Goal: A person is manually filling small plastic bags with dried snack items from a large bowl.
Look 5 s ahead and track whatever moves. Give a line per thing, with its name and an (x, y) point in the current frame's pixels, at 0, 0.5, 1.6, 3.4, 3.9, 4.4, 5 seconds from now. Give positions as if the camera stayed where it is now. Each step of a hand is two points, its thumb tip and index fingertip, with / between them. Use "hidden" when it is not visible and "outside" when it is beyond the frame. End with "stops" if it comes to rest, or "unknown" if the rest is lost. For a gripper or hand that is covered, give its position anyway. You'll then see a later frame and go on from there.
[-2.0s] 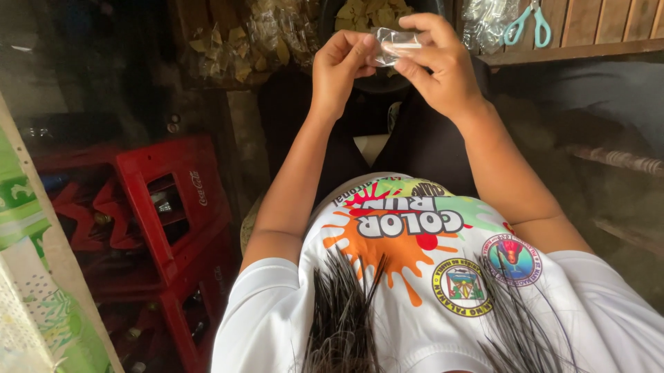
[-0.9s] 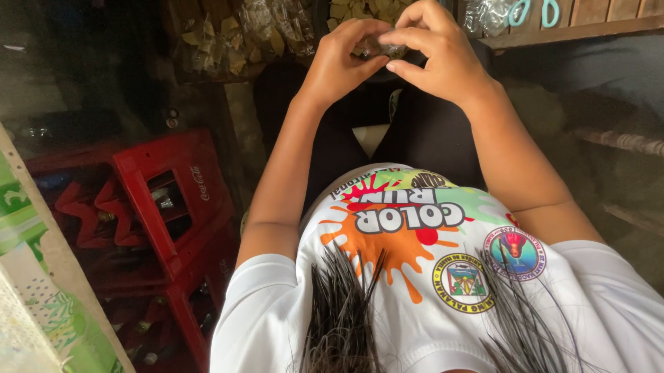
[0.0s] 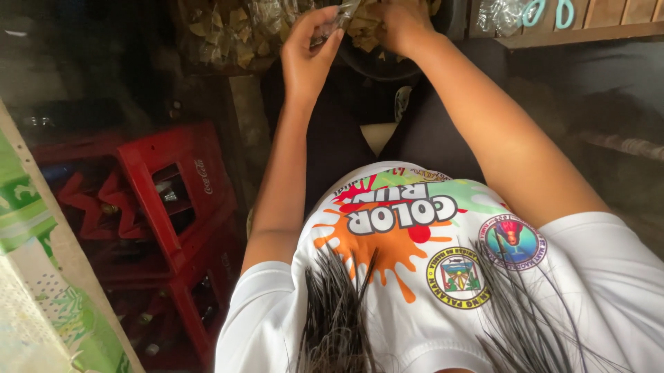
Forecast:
small clear plastic bag: (338, 18) (338, 17) (360, 23) (374, 28) (363, 24) (361, 32) (366, 42)
large dried bay leaf: hidden hidden hidden (394, 13) (383, 17) stops
left hand: (337, 34)/(335, 13) (336, 31)/(335, 12) (358, 36)/(358, 16) (372, 44)/(370, 20) (364, 44)/(363, 13) (367, 45)/(367, 9) (361, 29)/(363, 33)
right hand: (380, 30)/(372, 15) (383, 17)/outside (414, 14)/outside outside/(409, 5) (403, 6)/(416, 6) (401, 14)/(407, 3) (392, 19)/(393, 19)

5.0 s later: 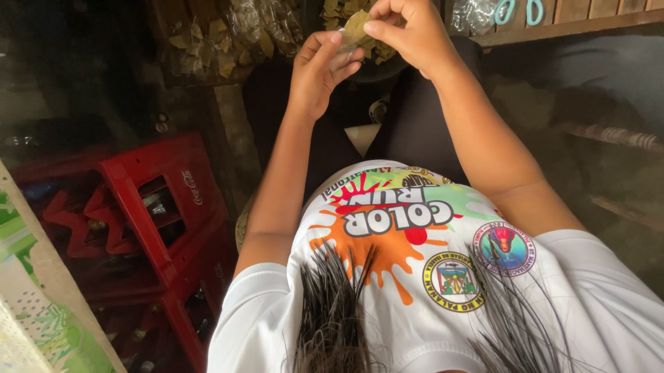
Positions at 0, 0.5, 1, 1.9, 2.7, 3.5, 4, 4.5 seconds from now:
small clear plastic bag: (343, 50) (343, 52) (344, 52) (347, 48) (338, 42) (327, 37) (336, 34) (341, 37)
large dried bay leaf: (356, 27) (354, 31) (347, 50) (352, 48) (339, 43) (326, 39) (334, 36) (336, 39)
left hand: (338, 38)/(340, 41) (339, 39)/(339, 40) (338, 38)/(346, 31) (328, 35)/(348, 24) (341, 39)/(349, 22) (335, 31)/(346, 16) (328, 30)/(351, 16) (334, 32)/(357, 17)
right hand: (367, 26)/(368, 26) (364, 27)/(364, 22) (357, 47)/(363, 49) (364, 40)/(367, 40) (357, 39)/(363, 51) (350, 53)/(343, 44) (351, 44)/(352, 22) (344, 47)/(351, 30)

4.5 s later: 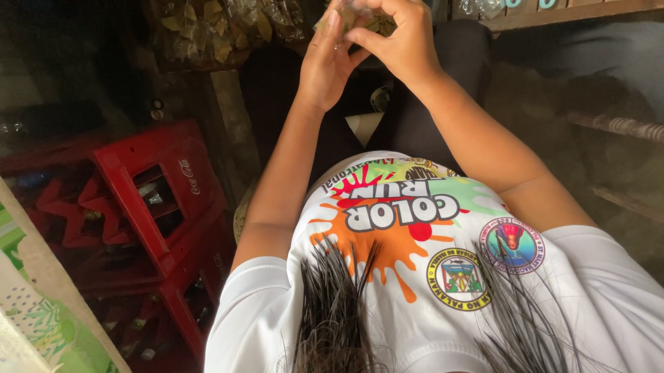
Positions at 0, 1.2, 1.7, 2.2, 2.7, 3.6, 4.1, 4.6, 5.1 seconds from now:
small clear plastic bag: (342, 21) (355, 8) (345, 8) (344, 6) (310, 9) (286, 1) outside outside outside
large dried bay leaf: (337, 23) hidden (335, 9) (335, 9) (297, 12) (278, 8) (278, 3) outside outside
left hand: (335, 15)/outside (354, 16)/(359, 20) (348, 15)/(353, 7) (348, 14)/outside (313, 11)/outside (274, 6)/outside outside outside outside
right hand: (346, 32)/(353, 13) (357, 18)/(366, 14) (363, 11)/(370, 18) (363, 24)/(361, 15) (370, 5)/(366, 2) (355, 7)/(366, 14) outside outside outside

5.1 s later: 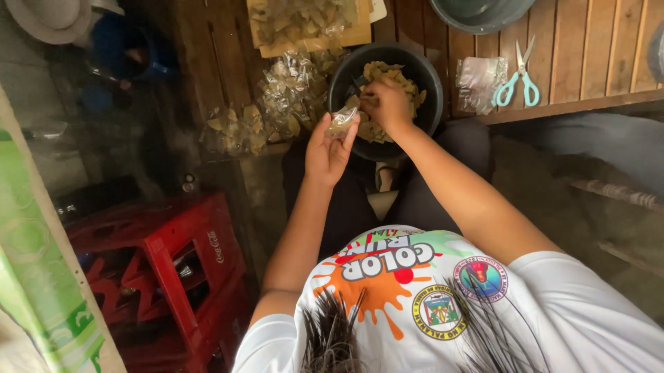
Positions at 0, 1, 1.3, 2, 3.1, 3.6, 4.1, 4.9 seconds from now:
small clear plastic bag: (343, 117) (392, 110) (402, 116) (403, 131) (397, 139) (397, 132) (322, 127) (246, 121)
large dried bay leaf: (341, 121) (387, 114) (397, 120) (403, 134) (396, 145) hidden hidden hidden
narrow dried bay leaf piece: (367, 97) (429, 93) (443, 98) (414, 128) hidden hidden hidden hidden
left hand: (328, 117)/(340, 114) (377, 103)/(393, 95) (385, 108)/(399, 99) (387, 123)/(403, 114) (394, 145)/(397, 137) (386, 143)/(385, 129) (320, 130)/(324, 128) (244, 128)/(249, 125)
right hand: (360, 102)/(363, 95) (433, 93)/(433, 88) (440, 100)/(452, 94) (436, 124)/(426, 123) (410, 141)/(412, 141) (412, 138)/(416, 141) (461, 112)/(462, 108) (490, 105)/(499, 98)

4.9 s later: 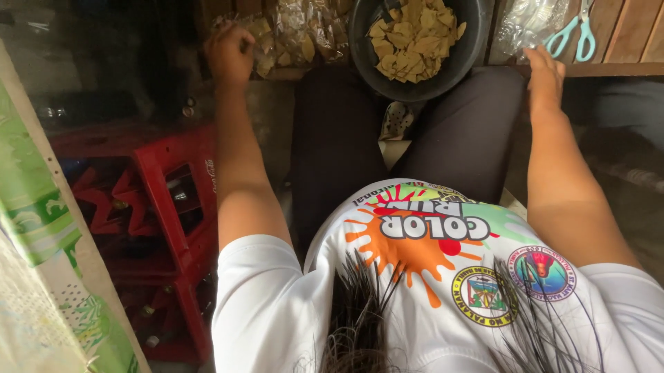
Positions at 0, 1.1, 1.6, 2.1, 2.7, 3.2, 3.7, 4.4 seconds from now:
small clear plastic bag: hidden hidden (538, 36) (503, 46) (439, 66) (411, 97) (392, 120) (404, 121)
left hand: (247, 45)/(252, 41) (252, 25)/(252, 16) (249, 25)/(254, 15) (352, 47)/(361, 26) (443, 64)/(440, 47) (405, 117)/(404, 80) (393, 111)/(387, 112) (400, 113)/(405, 112)
right hand: (529, 48)/(541, 43) (523, 47)/(534, 44) (541, 47)/(542, 40) (567, 29)/(586, 24) (444, 84)/(448, 76) (408, 101)/(419, 103) (399, 112)/(413, 120) (411, 140)/(411, 123)

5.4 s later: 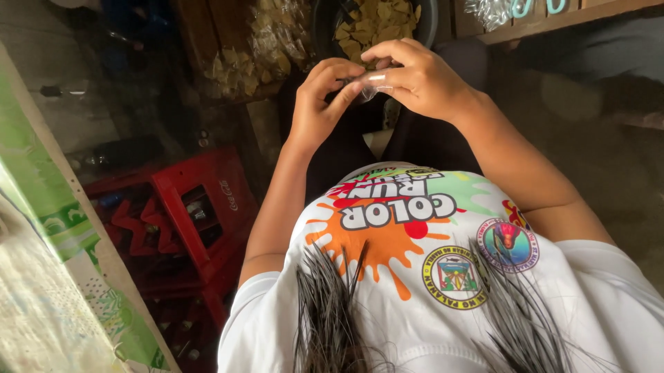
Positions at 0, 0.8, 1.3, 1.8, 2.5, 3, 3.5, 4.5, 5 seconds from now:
small clear plastic bag: (372, 85) (371, 68) (372, 69) (347, 60) (331, 63) (339, 55) (355, 52) (355, 60) (356, 65)
small dried bay leaf piece: hidden hidden hidden hidden hidden (390, 31) (385, 32) (360, 57) (360, 64)
left hand: (359, 85)/(361, 72) (376, 90)/(365, 47) (377, 86)/(371, 55) (347, 72)/(338, 52) (335, 77)/(323, 56) (343, 69)/(329, 47) (358, 67)/(346, 47) (362, 72)/(347, 50) (366, 74)/(356, 49)
right hand: (376, 85)/(366, 80) (379, 74)/(365, 71) (389, 74)/(369, 63) (395, 33)/(384, 24) (365, 65)/(358, 61) (386, 28)/(390, 23) (393, 28)/(409, 24) (375, 49)/(370, 52) (370, 52)/(371, 53)

